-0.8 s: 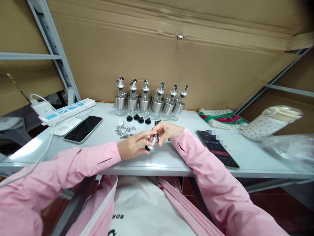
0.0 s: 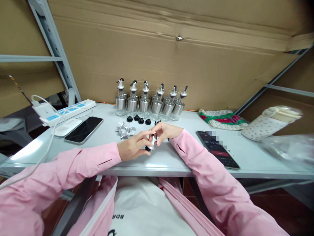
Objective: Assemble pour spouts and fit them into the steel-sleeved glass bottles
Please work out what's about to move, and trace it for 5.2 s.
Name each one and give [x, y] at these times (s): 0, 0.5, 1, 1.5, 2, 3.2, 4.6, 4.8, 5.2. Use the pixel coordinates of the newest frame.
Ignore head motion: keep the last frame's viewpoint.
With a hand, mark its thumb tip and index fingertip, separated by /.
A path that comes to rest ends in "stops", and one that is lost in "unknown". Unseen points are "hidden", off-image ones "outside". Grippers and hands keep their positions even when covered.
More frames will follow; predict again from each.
silver pour spout with black lever: [152, 142] [152, 126] [177, 110] [179, 108] [184, 99] [174, 108] [168, 117] stops
left hand: [149, 153]/[151, 148] [145, 139]/[151, 130] [139, 128]/[143, 120] [116, 84]/[113, 76] [124, 89]/[120, 88] [159, 132]/[157, 111] [160, 134]/[157, 125] [160, 134]/[158, 124] [161, 133]/[160, 121]
right hand: [159, 148]/[150, 142] [157, 126]/[152, 124] [175, 103]/[177, 116] [177, 100]/[172, 102] [176, 103]/[182, 97] [174, 112]/[170, 102] [169, 131]/[157, 112] [169, 130]/[166, 102] [174, 121]/[161, 105]

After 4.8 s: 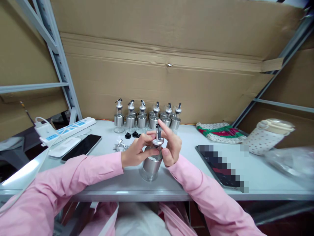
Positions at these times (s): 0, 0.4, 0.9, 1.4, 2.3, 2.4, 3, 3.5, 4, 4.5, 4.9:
silver pour spout with black lever: [158, 139] [159, 138] [146, 108] [112, 99] [123, 101] stops
steel-sleeved glass bottle: [152, 164] [153, 163] [144, 135] [112, 120] hidden hidden hidden hidden [124, 117] stops
silver pour spout body: hidden hidden hidden hidden hidden hidden hidden [132, 146] [145, 148] [145, 149] [146, 151]
left hand: [157, 153]/[154, 143] [157, 152]/[156, 140] [147, 124]/[143, 109] [117, 107]/[114, 104] [123, 112]/[118, 106] unknown
right hand: [164, 150]/[159, 123] [167, 141]/[156, 124] [182, 133]/[176, 117] [169, 128]/[167, 119] [165, 128]/[162, 121] [164, 128]/[161, 121] [165, 127]/[160, 123] [166, 127]/[162, 122] [147, 145]/[146, 146] [146, 145]/[145, 147] [167, 153]/[169, 153]

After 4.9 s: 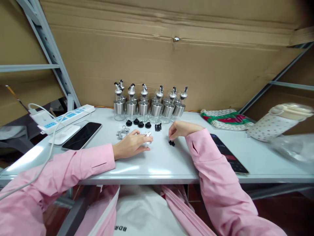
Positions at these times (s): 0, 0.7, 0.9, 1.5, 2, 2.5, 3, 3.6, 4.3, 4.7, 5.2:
silver pour spout body: [148, 138] [148, 138] [148, 138] [148, 137] [148, 137] [148, 137] [148, 139] [148, 138] [148, 136] [156, 116] [158, 114]
small black spout cap: [170, 142] [159, 142] [157, 142] [153, 131] [152, 134] [153, 132] [153, 136] [152, 133] hidden hidden hidden
left hand: [149, 149]/[152, 143] [149, 149]/[152, 142] [149, 149]/[151, 143] [149, 149]/[150, 142] [149, 149]/[151, 144] [148, 148]/[151, 144] [148, 152]/[152, 147] [148, 149]/[151, 144] [146, 147]/[149, 137] [125, 118]/[128, 115] [131, 121]/[132, 123]
right hand: [170, 140]/[171, 139] [160, 141]/[157, 141] [159, 141]/[156, 142] [153, 133]/[155, 132] [153, 137]/[156, 132] [154, 132]/[144, 130] [155, 136]/[146, 136] [154, 133]/[147, 135] [151, 131]/[148, 132] [161, 115]/[161, 115] [164, 110]/[165, 114]

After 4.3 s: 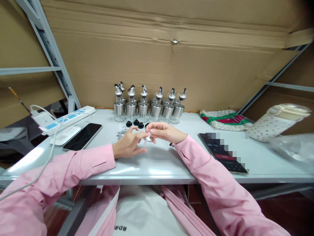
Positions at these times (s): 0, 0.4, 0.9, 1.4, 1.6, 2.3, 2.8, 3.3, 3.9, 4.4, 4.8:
silver pour spout body: [148, 136] [155, 117] [158, 115] [152, 130] [150, 132] [147, 137] [146, 138] [146, 141] [147, 131] [146, 131] [144, 136]
black rubber stopper: [129, 124] [129, 124] [131, 120] [143, 136] [144, 139] [143, 138] [142, 139] [143, 141] [143, 132] [143, 134] [141, 139]
left hand: [146, 148]/[148, 137] [125, 119]/[128, 116] [131, 122]/[132, 124] [139, 140]/[139, 143] [138, 143]/[139, 147] [139, 143]/[142, 145] [139, 144]/[140, 145] [141, 147]/[142, 149] [139, 135]/[144, 134] [144, 137]/[143, 130] [144, 142]/[141, 136]
right hand: [151, 132]/[147, 132] [160, 116]/[160, 116] [163, 111]/[164, 115] [153, 127]/[155, 127] [152, 130]/[154, 129] [151, 136]/[153, 133] [149, 140]/[151, 135] [150, 141]/[151, 137] [146, 131]/[142, 132] [146, 135]/[143, 131] [144, 143]/[144, 137]

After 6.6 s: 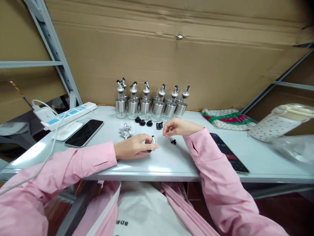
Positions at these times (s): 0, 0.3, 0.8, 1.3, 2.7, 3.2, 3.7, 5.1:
black rubber stopper: [149, 150] [149, 152] [149, 151] [149, 151] [149, 141] stops
small black spout cap: [153, 136] [155, 139] [153, 138] [153, 138] [150, 129] [152, 131] [153, 131] hidden
small black spout cap: [172, 142] [172, 142] [168, 138] [169, 134] stops
black spout lever: [162, 125] [162, 125] [162, 125] [162, 125] [160, 130] [159, 132] stops
left hand: [148, 151]/[157, 148] [149, 152]/[154, 152] [149, 153]/[153, 150] [150, 153]/[154, 148] [148, 143]/[154, 137] [148, 145]/[155, 140] stops
right hand: [165, 137]/[165, 136] [173, 141]/[172, 140] [170, 139]/[168, 139] [170, 126]/[162, 126] [157, 127]/[158, 125] [156, 130]/[154, 127] [156, 130]/[153, 128] [155, 130]/[150, 128]

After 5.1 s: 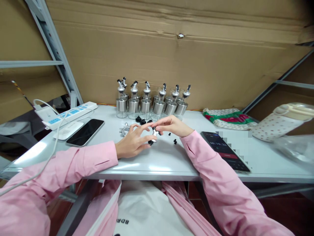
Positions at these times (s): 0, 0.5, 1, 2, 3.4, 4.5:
silver pour spout body: [154, 136] [154, 135] [154, 136] [151, 137] [153, 129] [180, 114]
black rubber stopper: [151, 142] [150, 141] [150, 142] [150, 144] [151, 133] hidden
black spout lever: [158, 132] [158, 132] [158, 132] [153, 131] [155, 121] [182, 112]
left hand: [148, 143]/[155, 140] [148, 143]/[155, 139] [148, 143]/[155, 140] [149, 145]/[152, 139] [146, 142]/[147, 135] [144, 143]/[149, 141]
right hand: [156, 130]/[151, 128] [156, 130]/[152, 127] [156, 131]/[153, 127] [157, 133]/[150, 128] [156, 124]/[152, 126] [179, 107]/[181, 119]

